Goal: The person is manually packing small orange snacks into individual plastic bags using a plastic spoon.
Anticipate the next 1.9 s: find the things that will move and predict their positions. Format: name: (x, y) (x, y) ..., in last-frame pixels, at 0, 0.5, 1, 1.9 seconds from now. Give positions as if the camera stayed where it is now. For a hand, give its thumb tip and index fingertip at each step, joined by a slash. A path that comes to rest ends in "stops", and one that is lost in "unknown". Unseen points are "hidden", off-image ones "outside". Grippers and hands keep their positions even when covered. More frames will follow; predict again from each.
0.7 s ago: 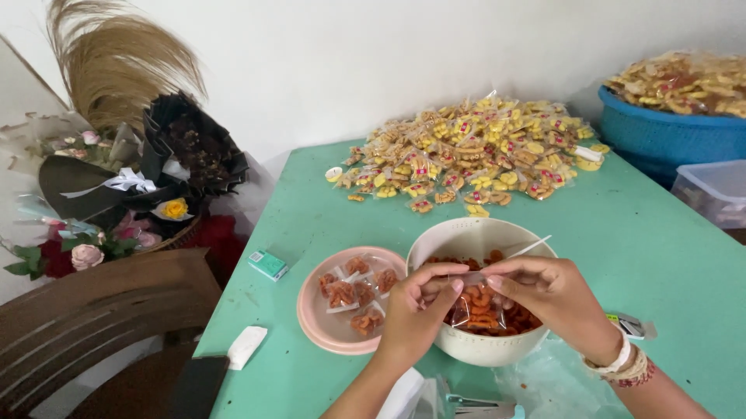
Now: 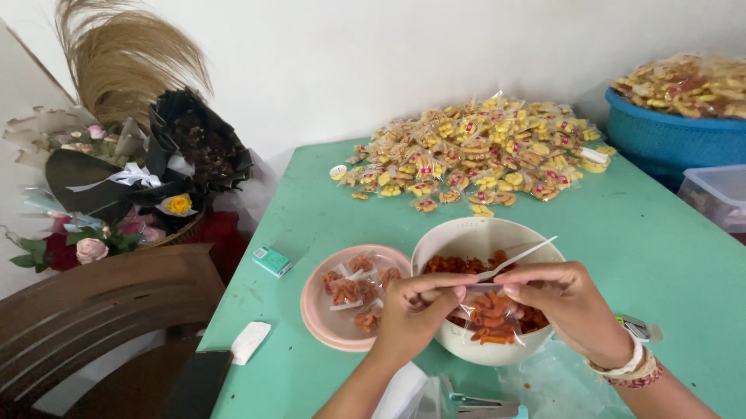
small clear plastic bag of orange snacks: (491, 313) (498, 333) (478, 304) (455, 290)
left hand: (463, 288)/(476, 279) (460, 307)/(480, 307) (471, 290)/(466, 264) (476, 293)/(446, 247)
right hand: (508, 288)/(494, 278) (512, 301)/(503, 306) (499, 293)/(489, 269) (486, 308)/(493, 322)

